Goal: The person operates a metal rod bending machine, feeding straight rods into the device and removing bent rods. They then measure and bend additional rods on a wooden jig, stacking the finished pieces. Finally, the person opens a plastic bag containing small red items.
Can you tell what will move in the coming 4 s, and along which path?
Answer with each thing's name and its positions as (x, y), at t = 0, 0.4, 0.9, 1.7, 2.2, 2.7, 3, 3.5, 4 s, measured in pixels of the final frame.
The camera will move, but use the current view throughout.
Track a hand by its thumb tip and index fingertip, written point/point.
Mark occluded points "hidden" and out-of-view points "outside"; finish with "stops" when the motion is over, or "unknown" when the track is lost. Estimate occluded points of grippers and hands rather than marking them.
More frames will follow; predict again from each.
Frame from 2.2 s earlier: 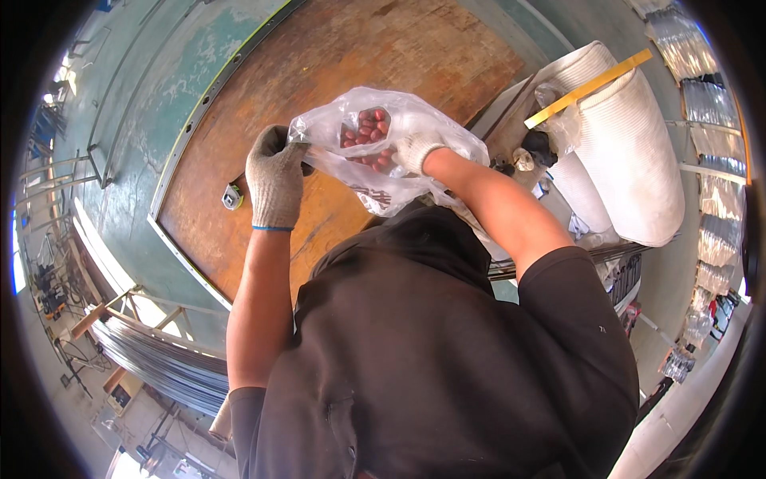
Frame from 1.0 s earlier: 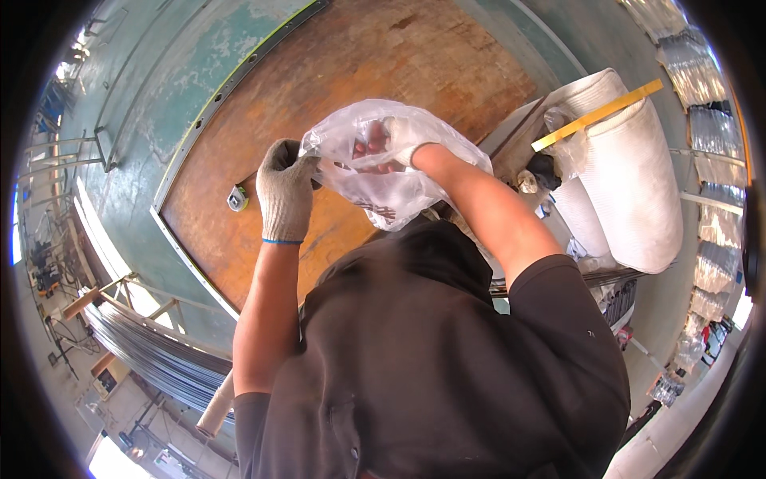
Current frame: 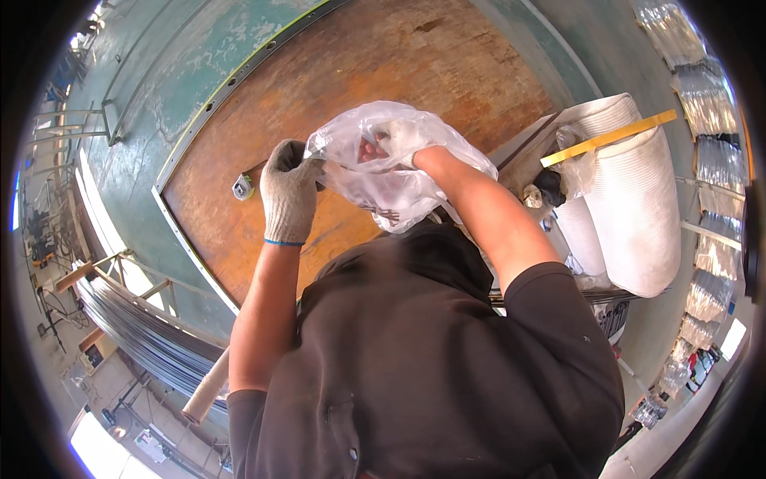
left hand: (318, 152)/(316, 158) (319, 151)/(317, 159) (316, 150)/(316, 155) (318, 147)/(315, 156) (318, 148)/(318, 156) (317, 148)/(317, 157) (317, 148)/(315, 157) (311, 150)/(310, 158) (302, 143)/(300, 151)
right hand: (373, 136)/(372, 148) (377, 129)/(367, 143) (374, 127)/(367, 140) (362, 149)/(364, 161) (375, 130)/(367, 149) (378, 127)/(364, 147) (379, 126)/(366, 145) (372, 126)/(364, 151) (352, 149)/(354, 158)

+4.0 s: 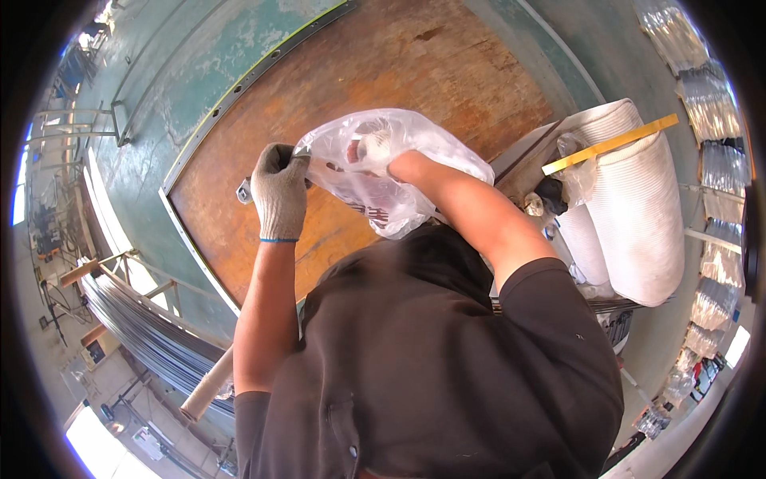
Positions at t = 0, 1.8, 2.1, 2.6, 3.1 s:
translucent white plastic bag of red fruits: (383, 169) (299, 221) (282, 246) (267, 259) (276, 271)
handful of small red fruits: hidden hidden (296, 269) (313, 230) (297, 254)
left hand: (304, 149)/(302, 157) (272, 256)/(263, 243) (327, 270)/(321, 252) (251, 281)/(246, 274) (270, 317)/(263, 305)
right hand: (355, 156)/(356, 165) (337, 212)/(340, 198) (288, 290)/(292, 282) (295, 204)/(294, 224) (281, 224)/(279, 248)

